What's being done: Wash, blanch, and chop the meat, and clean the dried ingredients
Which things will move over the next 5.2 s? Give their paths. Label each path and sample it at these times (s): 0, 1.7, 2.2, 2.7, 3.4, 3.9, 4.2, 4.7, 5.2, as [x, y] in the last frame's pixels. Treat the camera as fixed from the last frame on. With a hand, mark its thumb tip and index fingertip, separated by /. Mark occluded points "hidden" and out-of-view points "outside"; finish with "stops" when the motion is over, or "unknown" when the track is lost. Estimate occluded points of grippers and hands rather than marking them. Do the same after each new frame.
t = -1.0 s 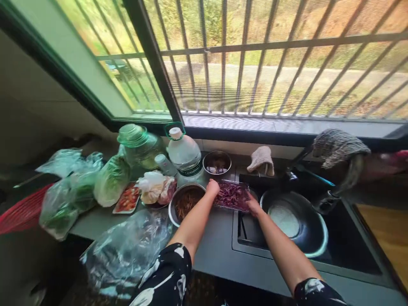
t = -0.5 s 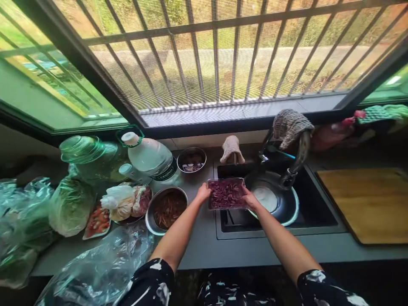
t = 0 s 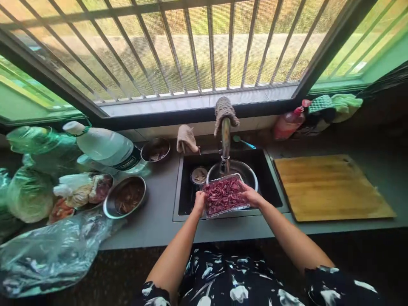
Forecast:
clear plastic tray of sliced red meat: [225, 196] [249, 210] [250, 210] [252, 210] [251, 209] [251, 209] [251, 208] stops
right hand: [240, 196]/[236, 181] [251, 182]/[249, 186] [250, 184]/[249, 186] unknown

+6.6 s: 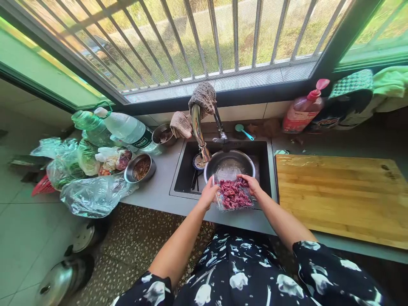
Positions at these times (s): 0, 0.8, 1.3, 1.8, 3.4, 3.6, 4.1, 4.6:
clear plastic tray of sliced red meat: [234, 195] [230, 195] [232, 196] [232, 195] [222, 194] [221, 194] [201, 195] [191, 186]
right hand: [242, 177]/[238, 176] [240, 180]/[236, 179] [237, 181]/[235, 180] [238, 181]/[236, 180] [228, 180]/[225, 179] [227, 181]/[224, 179] [212, 180]/[212, 176] [197, 179]/[203, 166]

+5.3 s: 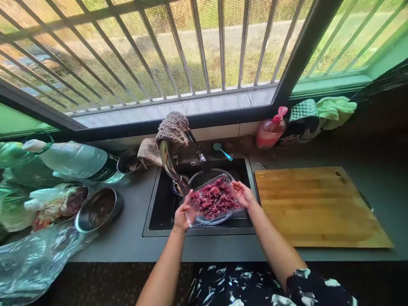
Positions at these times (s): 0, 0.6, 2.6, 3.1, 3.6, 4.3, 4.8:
clear plastic tray of sliced red meat: [214, 200] [205, 201] hidden hidden hidden hidden hidden
left hand: [188, 207]/[190, 190] [185, 209]/[187, 194] [275, 176]/[278, 177] unknown
right hand: [237, 183]/[232, 183] [224, 189]/[224, 187] unknown

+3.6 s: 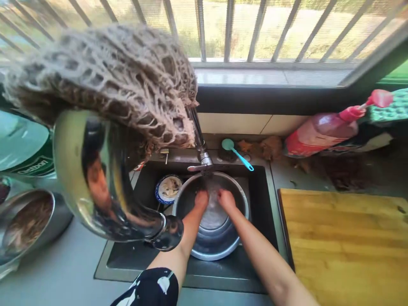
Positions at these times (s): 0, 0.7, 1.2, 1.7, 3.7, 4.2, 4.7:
large steel basin: [211, 215] [211, 215] [211, 215] [213, 222] [161, 258] [121, 274] [138, 280]
right hand: [219, 197]/[217, 195] [208, 218]/[202, 215] [222, 223]/[220, 222] [354, 175]/[346, 175] unknown

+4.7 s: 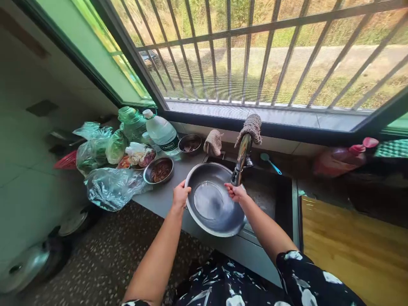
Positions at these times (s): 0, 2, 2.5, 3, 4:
large steel basin: [215, 200] hidden hidden hidden [158, 188]
pull-out dish rack drawer: hidden [189, 212] [189, 212] [158, 204] [68, 214]
left hand: [191, 190]/[194, 182] [134, 239]/[139, 240] [71, 230]/[78, 231] [41, 227]/[49, 227] unknown

